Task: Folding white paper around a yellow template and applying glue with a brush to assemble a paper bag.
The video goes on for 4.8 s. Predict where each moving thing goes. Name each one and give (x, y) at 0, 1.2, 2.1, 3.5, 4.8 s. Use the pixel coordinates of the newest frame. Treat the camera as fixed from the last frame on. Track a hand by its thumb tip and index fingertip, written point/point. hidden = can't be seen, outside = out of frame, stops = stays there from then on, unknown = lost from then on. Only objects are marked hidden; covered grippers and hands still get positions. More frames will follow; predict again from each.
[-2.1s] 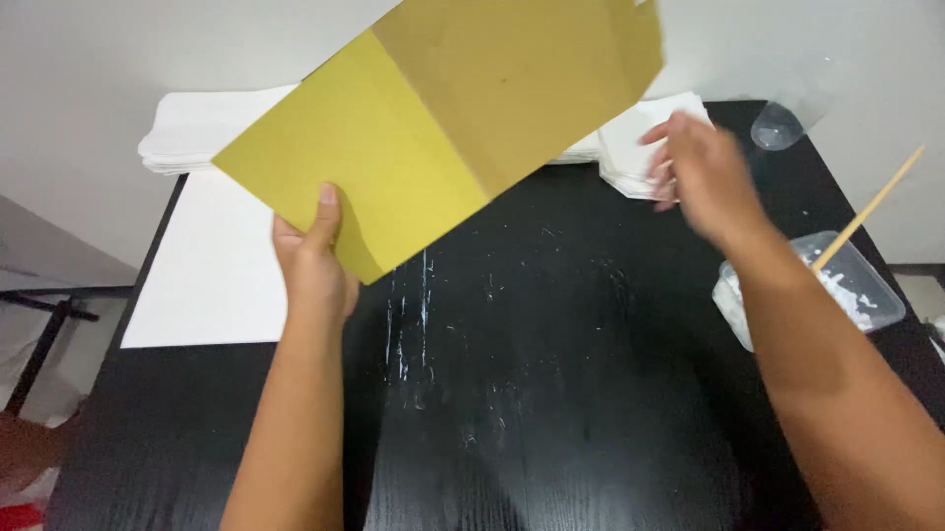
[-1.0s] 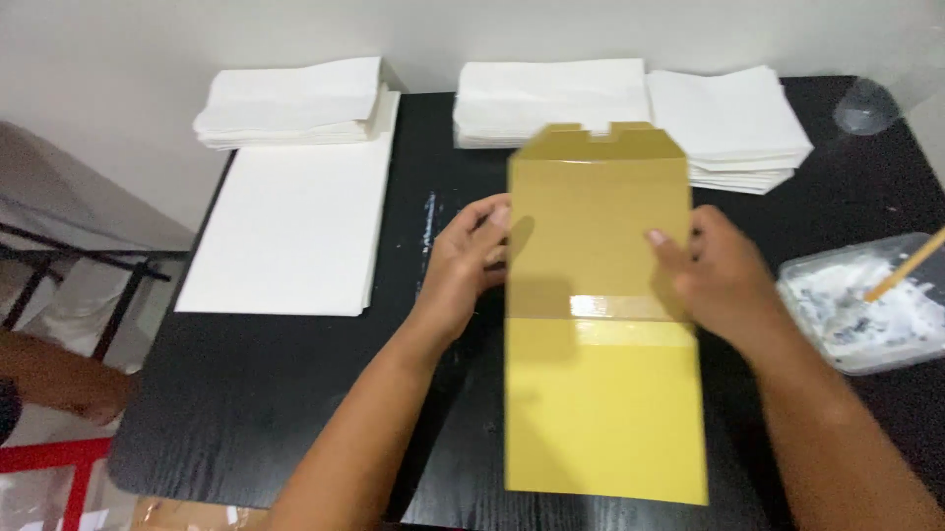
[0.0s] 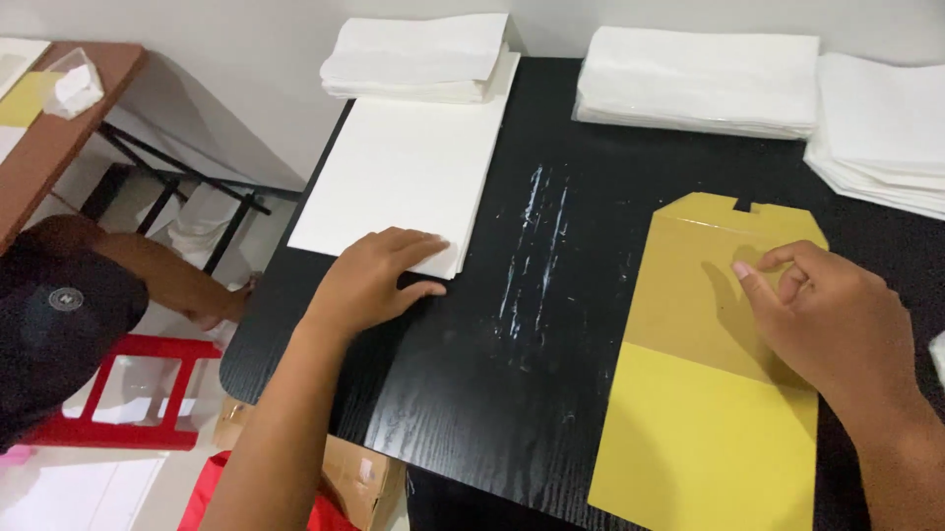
white paper sheet: (409, 170) (388, 164) (374, 163) (355, 192) (861, 222)
left hand: (442, 288)/(446, 243) (404, 254)/(410, 195) (386, 233)/(396, 222) (321, 223)/(324, 225) (570, 162)/(570, 153)
right hand: (745, 274)/(765, 276) (517, 175)/(525, 149) (476, 74)/(451, 85) (524, 187)/(554, 76) outside

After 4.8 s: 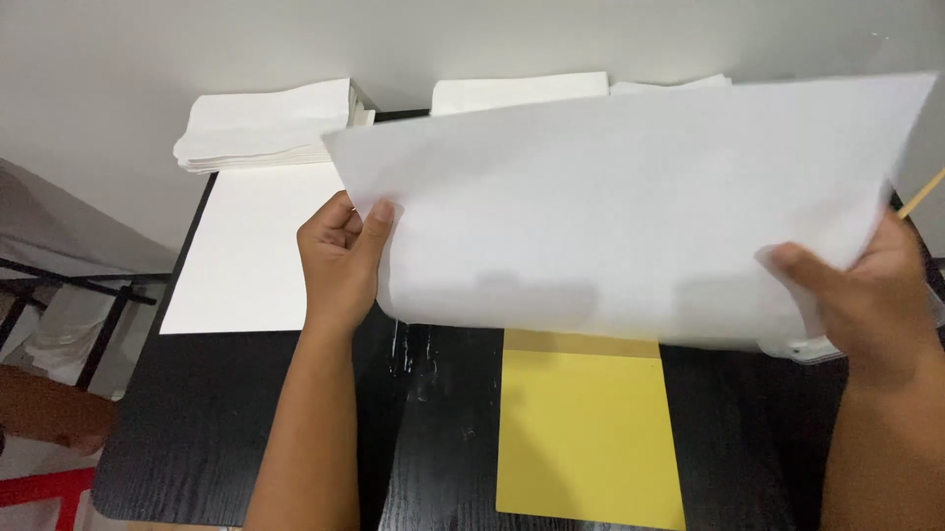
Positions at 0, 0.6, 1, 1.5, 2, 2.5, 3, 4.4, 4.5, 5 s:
yellow cardboard template: (583, 376) (580, 357) (563, 384) (395, 470) (482, 399) (519, 378) (535, 375) (454, 395) (464, 409) (458, 391)
white paper sheet: (620, 214) (729, 157) (770, 138) (613, 223) (579, 272) (598, 275) (540, 209) stops
left hand: (389, 205)/(394, 197) (526, 210)/(511, 197) (530, 233)/(504, 251) (293, 306)/(297, 308) (429, 227)/(434, 228) (475, 221)/(482, 231) (492, 228)/(498, 223) (441, 257)/(440, 253) (446, 259)/(444, 253) (504, 248)/(494, 236)
right hand: (774, 248)/(807, 193) outside/(926, 161) outside/(936, 130) (740, 207)/(745, 195) (647, 232)/(666, 226) (607, 269)/(613, 222) (605, 279)/(595, 247) (515, 417)/(482, 312) (504, 473)/(473, 332) outside/(437, 472)

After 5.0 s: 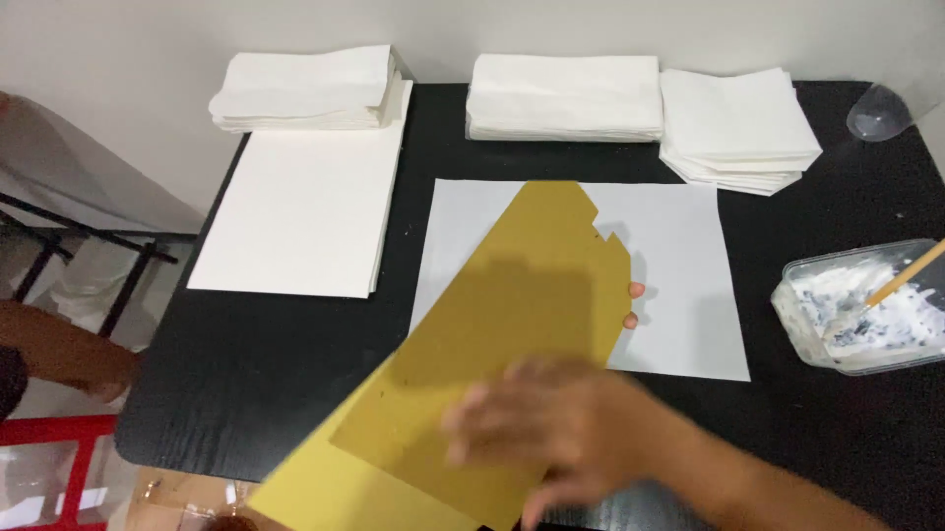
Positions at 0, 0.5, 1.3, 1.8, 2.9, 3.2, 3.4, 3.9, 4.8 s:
yellow cardboard template: (472, 376) (438, 382) (587, 352) (573, 364) stops
white paper sheet: (642, 268) (642, 268) (642, 268) (642, 268) (642, 268) (642, 268) (642, 268) (642, 268) (590, 187)
left hand: (536, 236)/(527, 222) (556, 251)/(539, 231) (546, 242)/(523, 188) (528, 263)/(513, 224) (529, 261)/(531, 221) (525, 262)/(533, 220) (526, 265)/(535, 219) (572, 279)/(574, 236) (578, 286)/(575, 235)
right hand: (518, 528)/(458, 456) (739, 322)/(656, 307) (671, 253)/(666, 210) (662, 255)/(641, 236) (657, 255)/(642, 237) (641, 251)/(639, 230) (641, 252)/(639, 233) (641, 255)/(642, 235) (675, 246)/(707, 201)

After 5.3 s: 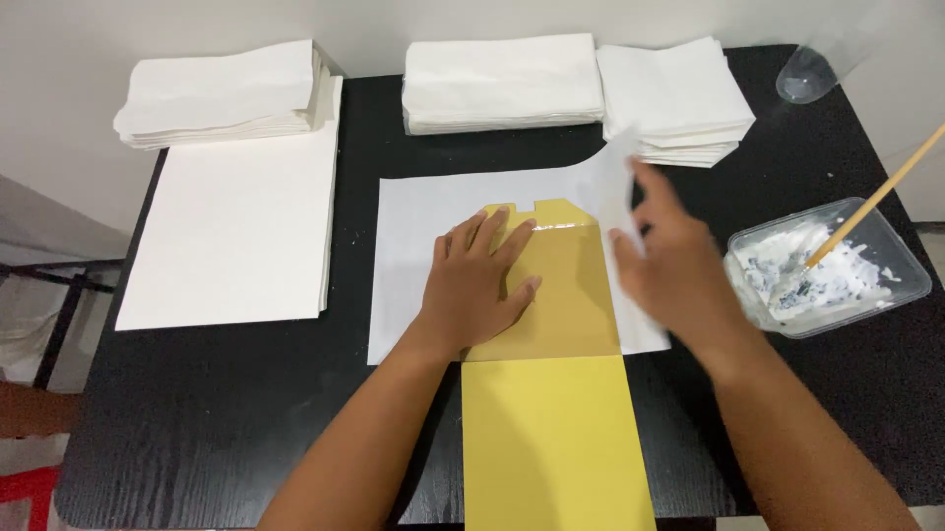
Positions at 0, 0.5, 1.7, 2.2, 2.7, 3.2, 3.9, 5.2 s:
white paper sheet: (517, 189) (533, 249) (555, 282) (553, 280) (557, 312) (556, 309) (562, 277) (546, 277)
left hand: (531, 283)/(532, 225) (516, 268)/(518, 217) (542, 293)/(583, 236) (603, 218)/(599, 162) (598, 252)/(626, 220) (602, 256)/(620, 225) (593, 289)/(607, 233) (422, 216)/(385, 183)
right hand: (614, 242)/(630, 163) (539, 268)/(532, 213) (568, 350)/(584, 285) (555, 359)/(586, 281) (540, 386)/(588, 283) (590, 365)/(601, 316) (602, 357)/(592, 323) (509, 194)/(514, 162)

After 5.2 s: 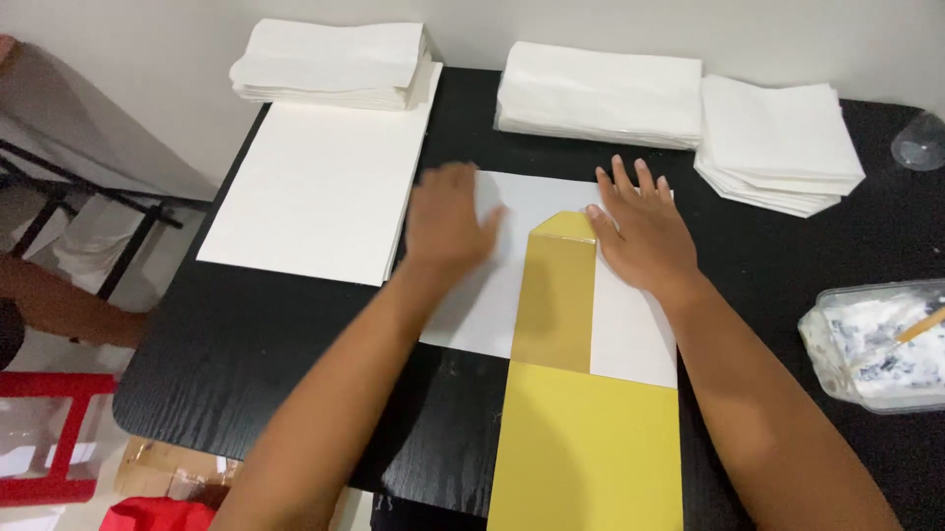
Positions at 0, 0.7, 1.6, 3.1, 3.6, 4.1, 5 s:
white paper sheet: (608, 295) (606, 289) (605, 294) (598, 289) (601, 278) stops
left hand: (499, 211)/(469, 172) (470, 171)/(468, 150) (538, 208)/(516, 233) (604, 221)/(597, 257) (590, 299)/(607, 263) (626, 316)/(611, 263) (616, 312)/(602, 259)
right hand: (592, 204)/(600, 175) (592, 202)/(600, 178) (599, 202)/(601, 176) (606, 208)/(602, 175) (614, 202)/(607, 177) (643, 181)/(628, 161) (588, 205)/(584, 172)

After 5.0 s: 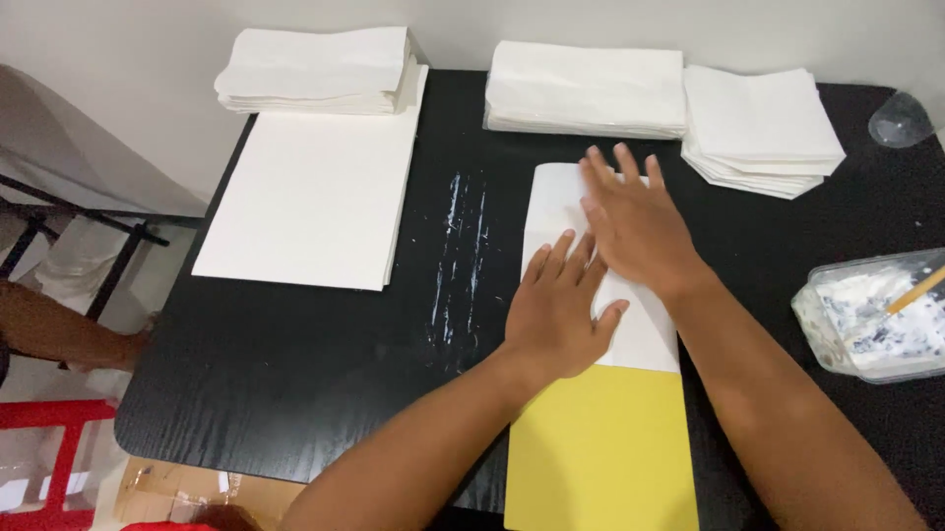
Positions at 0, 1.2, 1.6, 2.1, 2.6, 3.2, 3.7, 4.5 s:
left hand: (621, 301)/(604, 250) (576, 286)/(594, 246) (611, 259)/(620, 222) (646, 199)/(637, 159) (598, 388)/(597, 328) (614, 208)/(599, 174) (624, 345)/(614, 284) (609, 340)/(598, 283)
right hand: (587, 198)/(580, 166) (623, 270)/(615, 253) (618, 341)/(601, 311) (624, 342)/(611, 312) (639, 339)/(606, 307) (650, 347)/(612, 312) (670, 318)/(619, 293) (512, 175)/(509, 157)

